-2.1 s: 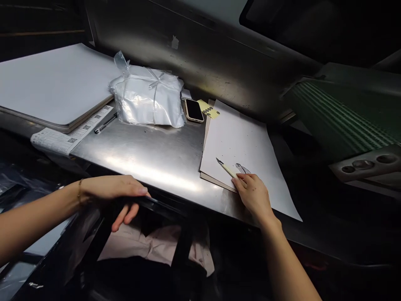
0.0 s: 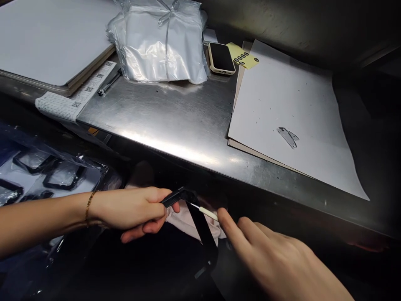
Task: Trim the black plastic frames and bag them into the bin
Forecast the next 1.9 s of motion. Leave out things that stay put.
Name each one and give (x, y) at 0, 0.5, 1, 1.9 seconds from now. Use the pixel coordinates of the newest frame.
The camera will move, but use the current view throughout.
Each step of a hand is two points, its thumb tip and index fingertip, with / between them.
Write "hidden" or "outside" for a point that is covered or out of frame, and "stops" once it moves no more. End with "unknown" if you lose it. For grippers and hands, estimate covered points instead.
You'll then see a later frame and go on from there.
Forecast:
cream-handled trimming knife: (209, 213) (213, 213) (207, 207) (232, 192)
right hand: (267, 250)/(221, 214) (264, 246)/(223, 211) (256, 233)/(218, 205) (250, 189)/(235, 180)

